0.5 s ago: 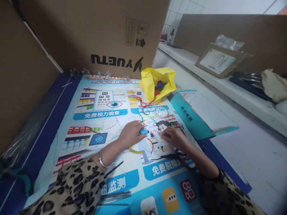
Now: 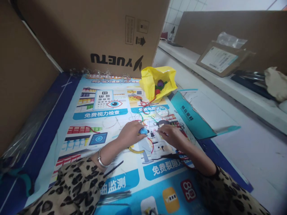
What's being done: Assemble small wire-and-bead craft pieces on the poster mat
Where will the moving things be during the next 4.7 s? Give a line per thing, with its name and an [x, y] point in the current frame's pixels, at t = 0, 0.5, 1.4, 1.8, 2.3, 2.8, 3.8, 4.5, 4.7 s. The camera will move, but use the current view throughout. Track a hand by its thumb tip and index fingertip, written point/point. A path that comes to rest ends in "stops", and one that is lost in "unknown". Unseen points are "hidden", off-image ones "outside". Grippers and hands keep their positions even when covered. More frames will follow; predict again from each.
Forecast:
right hand: [161, 131]/[158, 133] [161, 127]/[155, 128] [156, 130]/[156, 133] [155, 130]/[154, 131] [153, 131]/[151, 131] [155, 123]/[154, 126] unknown

